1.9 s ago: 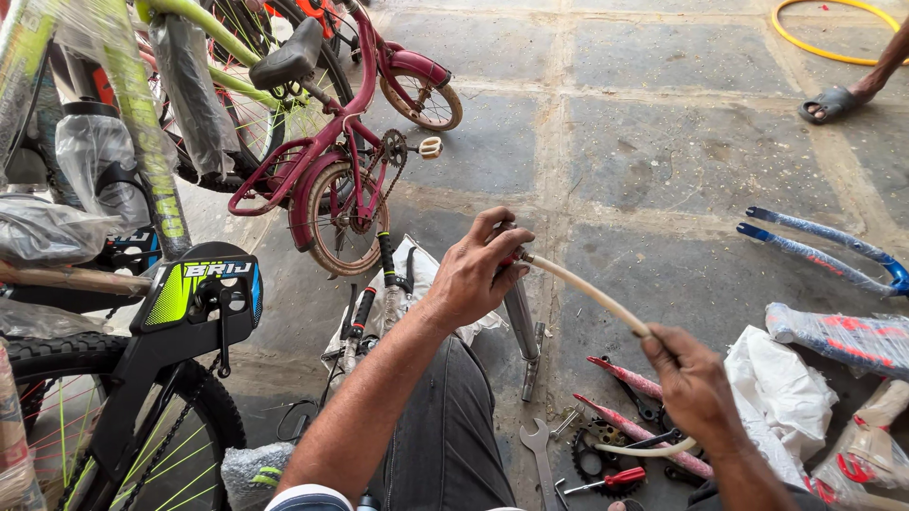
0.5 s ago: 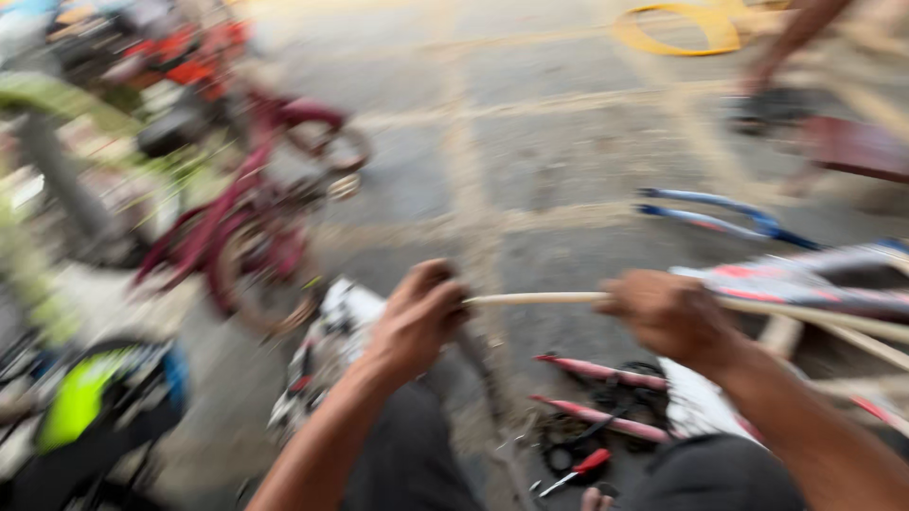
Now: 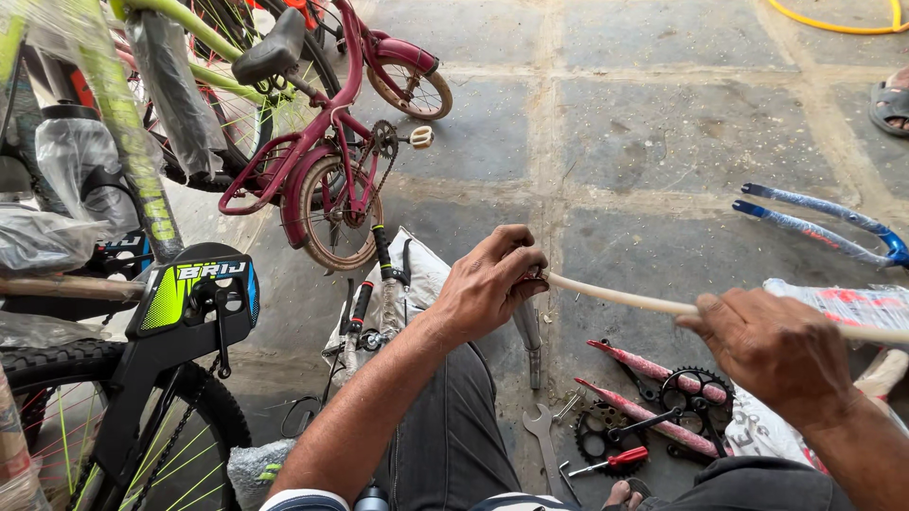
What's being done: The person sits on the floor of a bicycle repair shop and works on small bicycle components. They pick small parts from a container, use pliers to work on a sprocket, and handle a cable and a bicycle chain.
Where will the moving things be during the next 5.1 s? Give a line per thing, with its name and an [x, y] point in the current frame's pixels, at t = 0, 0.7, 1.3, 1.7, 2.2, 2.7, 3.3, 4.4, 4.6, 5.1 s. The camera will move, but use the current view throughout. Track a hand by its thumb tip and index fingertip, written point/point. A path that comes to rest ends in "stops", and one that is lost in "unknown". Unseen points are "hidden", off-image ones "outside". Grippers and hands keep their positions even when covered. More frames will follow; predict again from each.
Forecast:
cream flexible hose: [739, 318] [729, 306] [642, 310] [632, 316] [631, 298] [628, 302] [637, 314] [608, 295] [609, 296] [618, 310]
grey metal hand pump: [527, 324] [520, 323] [517, 323] [516, 322] [508, 323] [498, 326] [498, 326] [494, 324] [496, 325] [500, 336]
left hand: [547, 289]/[541, 260] [532, 296]/[528, 269] [530, 299]/[527, 274] [529, 299]/[532, 273] [515, 289]/[509, 270] [506, 294]/[499, 273] [511, 302]/[506, 278] [506, 295]/[499, 274] [508, 293]/[504, 275] [521, 319]/[513, 297]
right hand: [678, 326]/[711, 316] [668, 321]/[677, 307] [645, 315]/[643, 312] [643, 322]/[641, 338] [631, 309]/[640, 294] [637, 311]/[655, 306] [638, 327]/[658, 314] [602, 305]/[618, 291] [616, 299]/[624, 300] [639, 313]/[668, 319]

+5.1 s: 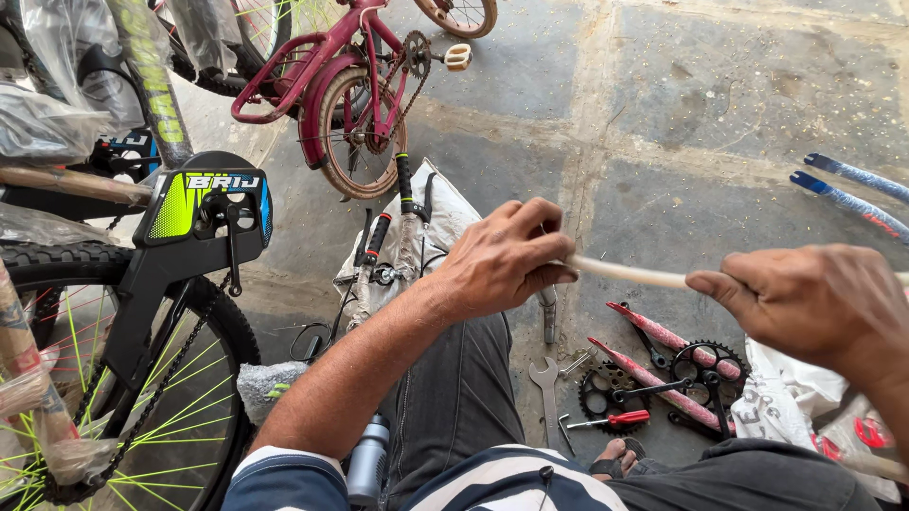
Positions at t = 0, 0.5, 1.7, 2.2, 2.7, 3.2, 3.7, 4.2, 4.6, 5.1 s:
cream flexible hose: [682, 282] [706, 245] [709, 250] [786, 248] [830, 338] [767, 223] [784, 241] [786, 271] [819, 331] [816, 333]
grey metal hand pump: [545, 294] [522, 268] [532, 269] [563, 299] [577, 254] [570, 270] [563, 285] [557, 299] [587, 299] [578, 307]
flat multi-hole spanner: [606, 378] [606, 378] [606, 378] [606, 378] [606, 378] hidden hidden hidden [621, 272] [619, 275]
left hand: [572, 279]/[566, 253] [521, 220]/[507, 200] [550, 217]/[525, 201] [571, 268]/[559, 243] [576, 203]/[581, 197] [646, 195]/[645, 181] [677, 199]/[670, 186] [636, 227]/[658, 192] [608, 240]/[637, 202] [614, 248]/[630, 212]
right hand: [700, 287]/[731, 297] [723, 250]/[742, 255] [724, 278]/[727, 260] [849, 217]/[872, 190] [716, 303]/[740, 284] [597, 338]/[597, 328] [588, 357]/[591, 352] [563, 360]/[572, 343] [625, 292]/[617, 262] [627, 284]/[624, 248]

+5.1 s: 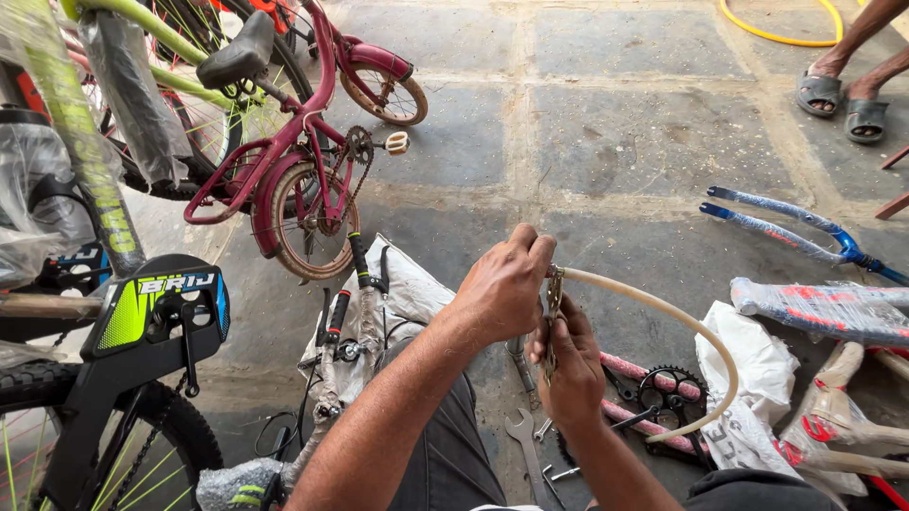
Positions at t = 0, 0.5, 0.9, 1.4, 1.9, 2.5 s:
cream flexible hose: [710, 338] [729, 343] [733, 350] [646, 329] [732, 358] [711, 353]
grey metal hand pump: [517, 349] [523, 361] [525, 370] [523, 375] [533, 369] [535, 362]
flat multi-hole spanner: [551, 315] [580, 348] [600, 327] [566, 259] [554, 259] [567, 306]
left hand: [538, 291]/[544, 258] [552, 294]/[554, 273] [561, 308]/[562, 291] [577, 329]/[591, 270] [582, 305]/[584, 253] [550, 289]/[560, 246]
right hand: [560, 321]/[553, 290] [593, 351]/[583, 305] [640, 325]/[636, 303] [543, 191]/[543, 241] [567, 297]/[567, 269] [546, 336]/[560, 298]

